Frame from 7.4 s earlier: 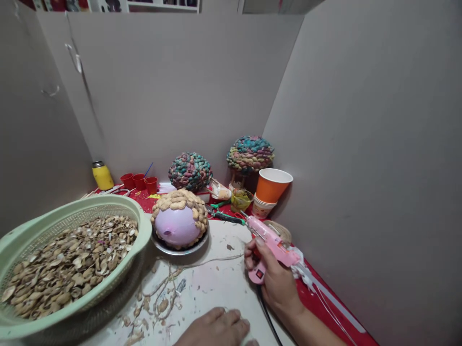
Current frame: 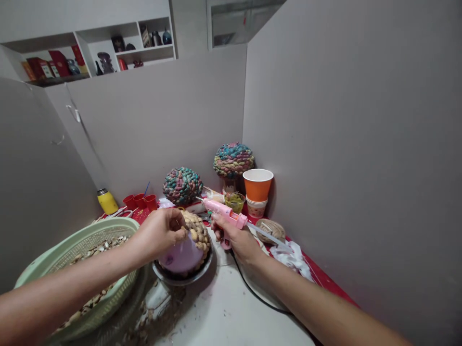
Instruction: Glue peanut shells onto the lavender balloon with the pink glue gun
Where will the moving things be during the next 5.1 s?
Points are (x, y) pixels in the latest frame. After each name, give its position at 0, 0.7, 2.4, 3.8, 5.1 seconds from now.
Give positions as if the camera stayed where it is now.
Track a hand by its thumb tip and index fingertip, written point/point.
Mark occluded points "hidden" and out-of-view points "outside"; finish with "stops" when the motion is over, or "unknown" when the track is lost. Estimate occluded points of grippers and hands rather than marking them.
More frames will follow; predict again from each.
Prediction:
pink glue gun: (224, 213) (221, 219) (220, 222) (232, 221) (190, 313)
peanut shell: (184, 227) (185, 225) hidden (181, 248) (182, 282)
left hand: (186, 236)/(185, 235) (186, 230)/(188, 232) (184, 231)/(188, 238) (179, 251)/(183, 246) (179, 292)/(180, 282)
right hand: (213, 214)/(213, 229) (210, 221)/(211, 237) (207, 224)/(210, 239) (211, 229)/(218, 246) (193, 312)/(185, 308)

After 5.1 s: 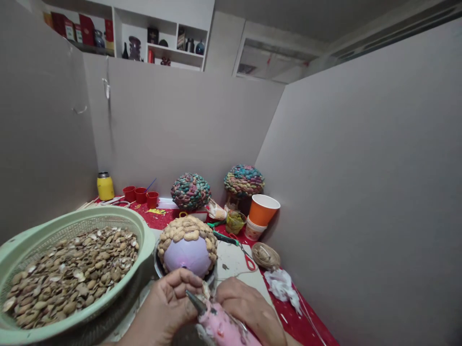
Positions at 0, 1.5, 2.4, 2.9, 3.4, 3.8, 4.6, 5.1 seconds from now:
pink glue gun: (224, 327) hidden (238, 315) stops
peanut shell: (206, 291) (191, 275) (189, 272) (190, 273) (191, 276) (192, 276) (189, 271) (188, 269)
left hand: (207, 302)/(200, 290) (191, 275)/(181, 262) (191, 274)/(180, 260) (192, 276)/(181, 261) (193, 278)/(181, 264) (193, 279)/(181, 264) (188, 273)/(180, 260) (186, 274)/(178, 259)

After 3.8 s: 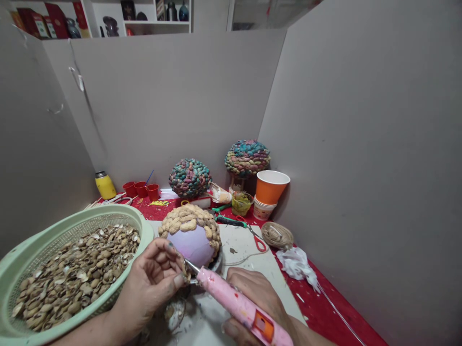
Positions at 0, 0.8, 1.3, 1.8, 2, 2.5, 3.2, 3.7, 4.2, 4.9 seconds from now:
peanut shell: (186, 271) (182, 265) (181, 264) (180, 263) (179, 262) stops
left hand: (186, 274)/(174, 259) (181, 269)/(173, 255) (179, 270)/(170, 255) (178, 267)/(168, 252) (177, 268)/(168, 252) (175, 266)/(167, 252) stops
right hand: (228, 325)/(234, 317) (227, 323)/(231, 315) (226, 323)/(236, 317) (226, 326)/(232, 316) (225, 325)/(232, 317) (227, 326)/(234, 317) (227, 323)/(223, 308) (226, 321)/(234, 316) (225, 326)/(235, 320) (225, 330)/(236, 320)

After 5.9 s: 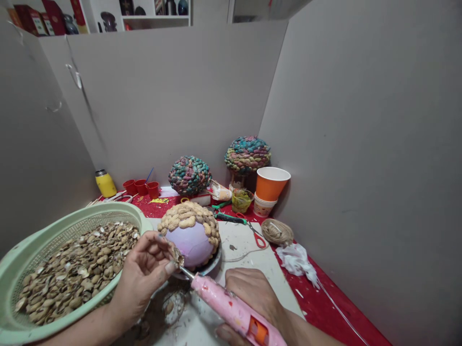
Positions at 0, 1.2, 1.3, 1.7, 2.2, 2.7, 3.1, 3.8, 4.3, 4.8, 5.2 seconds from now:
peanut shell: (176, 256) (182, 264) (183, 265) (182, 265) (181, 263) (180, 262) (178, 259) (176, 256) stops
left hand: (174, 261)/(165, 247) (183, 267)/(172, 253) (184, 267)/(173, 254) (183, 266)/(173, 254) (182, 264)/(172, 252) (182, 263)/(171, 253) (180, 262)/(169, 251) (176, 259)/(166, 248) (174, 259)/(165, 248) (172, 258)/(162, 245) (170, 261)/(159, 246)
right hand: (219, 326)/(233, 319) (223, 318)/(221, 300) (222, 320)/(222, 302) (220, 320)/(223, 305) (219, 325)/(212, 298) (219, 321)/(216, 300) (219, 325)/(214, 300) (214, 323)/(214, 302) (214, 322)/(214, 302) (216, 327)/(227, 311) (218, 325)/(226, 308)

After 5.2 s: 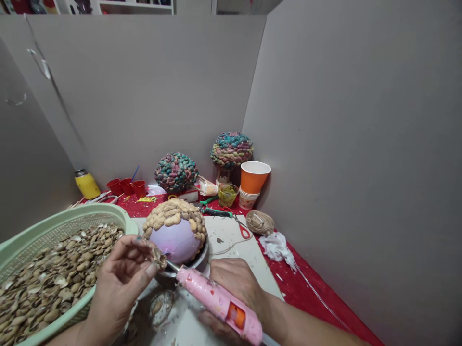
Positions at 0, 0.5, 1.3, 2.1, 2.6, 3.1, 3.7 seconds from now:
pink glue gun: (217, 302) (244, 253) (220, 236) (221, 245) (221, 245) hidden hidden
peanut shell: (158, 258) (156, 258) (152, 257) (126, 258) (115, 259) (124, 262) (176, 236)
left hand: (154, 262)/(143, 247) (151, 261)/(141, 246) (147, 260)/(139, 246) (121, 263)/(107, 247) (112, 263)/(97, 247) (127, 272)/(114, 258) (175, 244)/(183, 242)
right hand: (202, 320)/(212, 302) (225, 247)/(232, 258) (227, 243)/(227, 236) (183, 219)/(181, 194) (187, 226)/(183, 203) (184, 220)/(180, 208) (186, 216)/(180, 207)

